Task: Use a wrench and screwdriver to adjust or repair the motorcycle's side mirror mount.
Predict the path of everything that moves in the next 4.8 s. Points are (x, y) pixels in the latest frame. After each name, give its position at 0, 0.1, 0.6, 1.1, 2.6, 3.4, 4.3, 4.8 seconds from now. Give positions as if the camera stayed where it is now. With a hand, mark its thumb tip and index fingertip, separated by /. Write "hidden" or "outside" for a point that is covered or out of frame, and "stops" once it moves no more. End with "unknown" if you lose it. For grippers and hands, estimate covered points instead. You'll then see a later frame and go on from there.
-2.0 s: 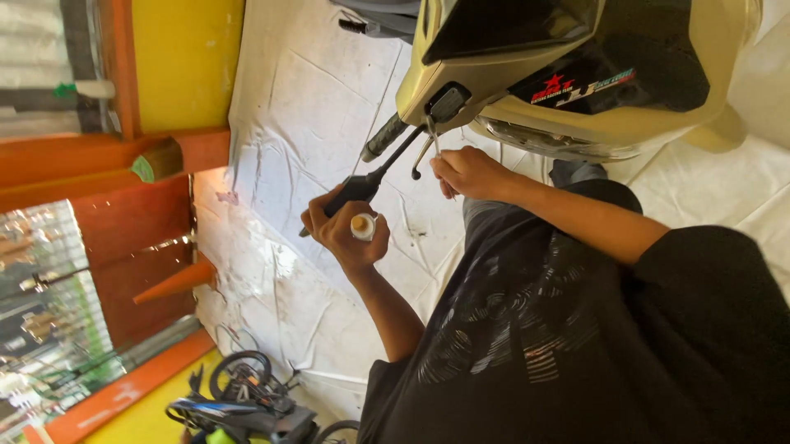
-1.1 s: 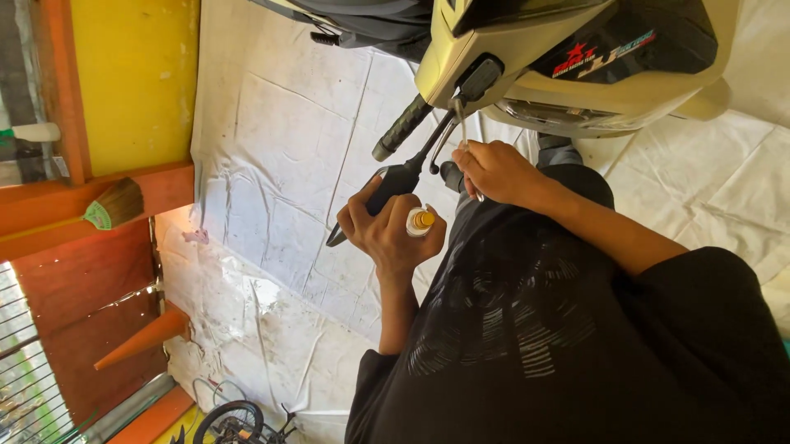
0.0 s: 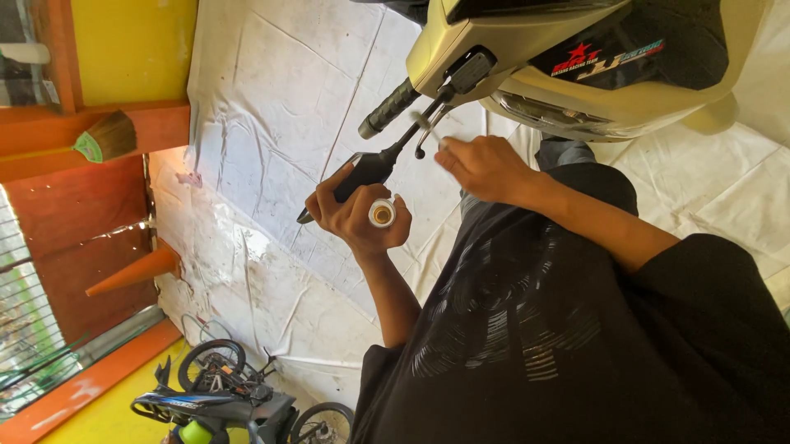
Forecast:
white toothbrush: (441, 141) (443, 133) (450, 118) (440, 132) (459, 106) (457, 108) (437, 135) (463, 103)
left hand: (398, 194)/(387, 202) (397, 194)/(387, 202) (393, 202)/(380, 209) (401, 211)/(388, 211) (403, 208)/(387, 207) stops
right hand: (437, 155)/(452, 159) (438, 147)/(450, 154) (443, 127)/(457, 151) (439, 140)/(448, 160) (451, 117)/(460, 138) (449, 120)/(456, 136) (436, 139)/(450, 158) (458, 117)/(464, 123)

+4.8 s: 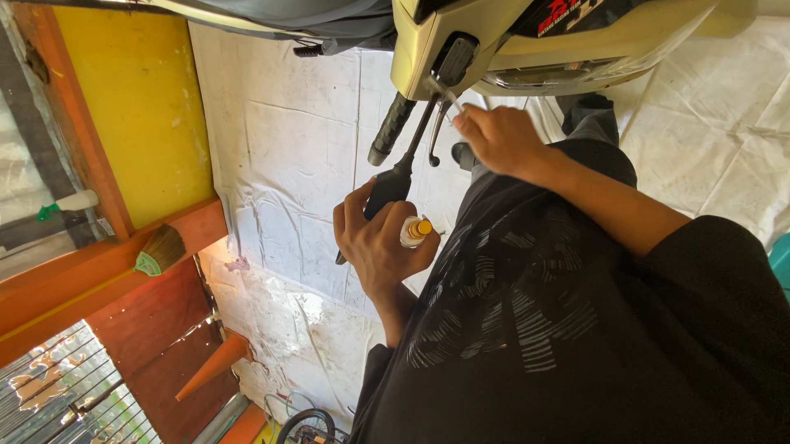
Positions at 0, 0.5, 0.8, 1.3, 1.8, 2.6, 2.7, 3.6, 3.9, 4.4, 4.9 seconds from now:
white toothbrush: (459, 109) (445, 137) (459, 108) (436, 147) (439, 141) (460, 114) (453, 122) (444, 136) (435, 161) (454, 122) (437, 146)
right hand: (458, 122)/(466, 127) (449, 147)/(460, 151) (457, 121)/(468, 134) (442, 158)/(449, 154) (442, 155)/(456, 159) (457, 124)/(472, 133) (454, 143)/(465, 150) (434, 147)/(451, 163) (436, 171)/(442, 167) (450, 136)/(469, 145) (447, 160)/(459, 163)

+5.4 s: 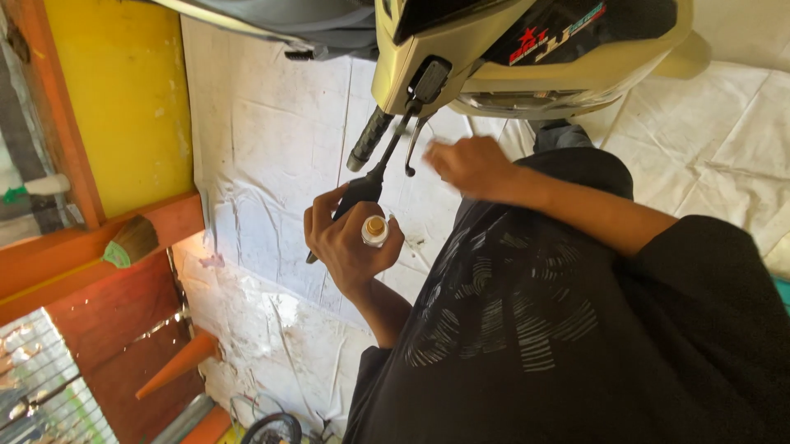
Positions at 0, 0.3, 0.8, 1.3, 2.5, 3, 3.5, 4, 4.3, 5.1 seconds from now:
white toothbrush: (426, 144) (429, 150) (443, 127) (430, 148) (412, 155) (415, 151) (405, 161) (411, 160) (414, 166) (417, 145)
small spray bottle with gold cap: (375, 231) (372, 231) (364, 224) (366, 220) (357, 231) (358, 243) (358, 243) (362, 251) stops
left hand: (391, 217)/(378, 225) (393, 214)/(379, 225) (393, 204)/(376, 216) (395, 203)/(380, 209) (368, 213)/(352, 222) (363, 229)/(349, 234) (361, 229)/(345, 235) (369, 238)/(351, 242) stops
right hand: (430, 162)/(444, 166) (431, 159)/(450, 167) (444, 136)/(457, 146) (434, 153)/(444, 156) (411, 163)/(433, 174) (405, 167)/(426, 182) (404, 179)/(419, 184) (414, 167)/(429, 176) (412, 180)/(424, 185) (413, 165)/(428, 178)

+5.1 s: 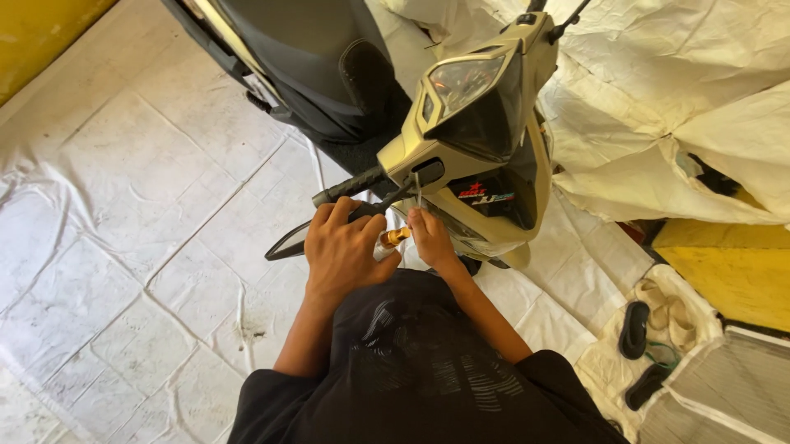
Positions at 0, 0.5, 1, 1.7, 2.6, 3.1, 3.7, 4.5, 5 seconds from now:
left hand: (398, 236)/(376, 233) (400, 229)/(378, 229) (407, 229)/(382, 226) (408, 229)/(385, 226) (410, 228)/(387, 230) (411, 228)/(388, 230) (413, 225)/(391, 227) (414, 232)/(392, 227) (411, 232)/(392, 227)

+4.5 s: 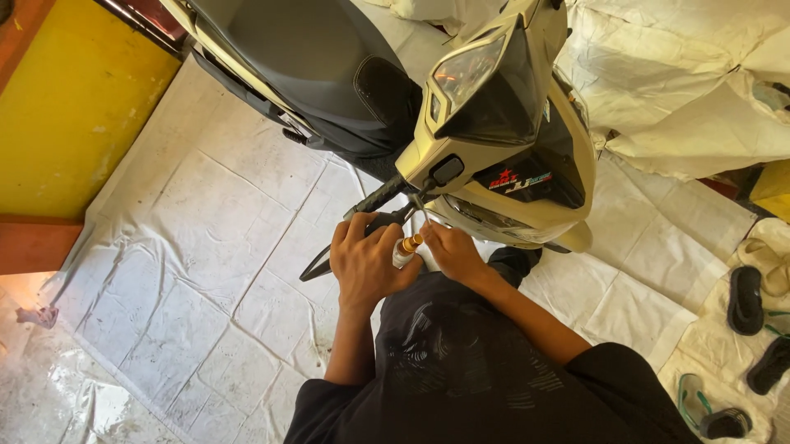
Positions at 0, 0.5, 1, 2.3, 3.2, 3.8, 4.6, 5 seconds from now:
white toothbrush: (427, 218) (442, 201) (437, 207) (426, 219) (442, 204) (428, 220) (441, 203) (441, 201)
right hand: (421, 229)/(432, 248) (435, 209)/(437, 232) (436, 218)/(437, 237) (426, 233)/(425, 246) (438, 217)/(442, 237) (427, 232)/(428, 246) (436, 216)/(437, 236) (439, 211)/(434, 231)

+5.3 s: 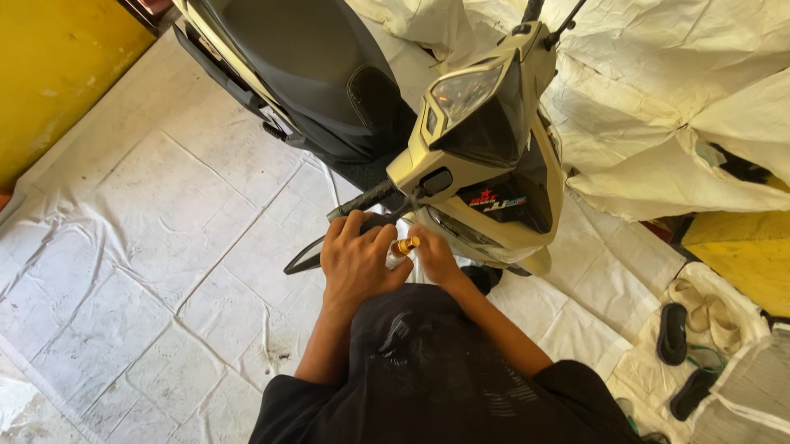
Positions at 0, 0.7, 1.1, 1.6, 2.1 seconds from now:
white toothbrush: (413, 222) (412, 230) (411, 228) (423, 216) (432, 211)

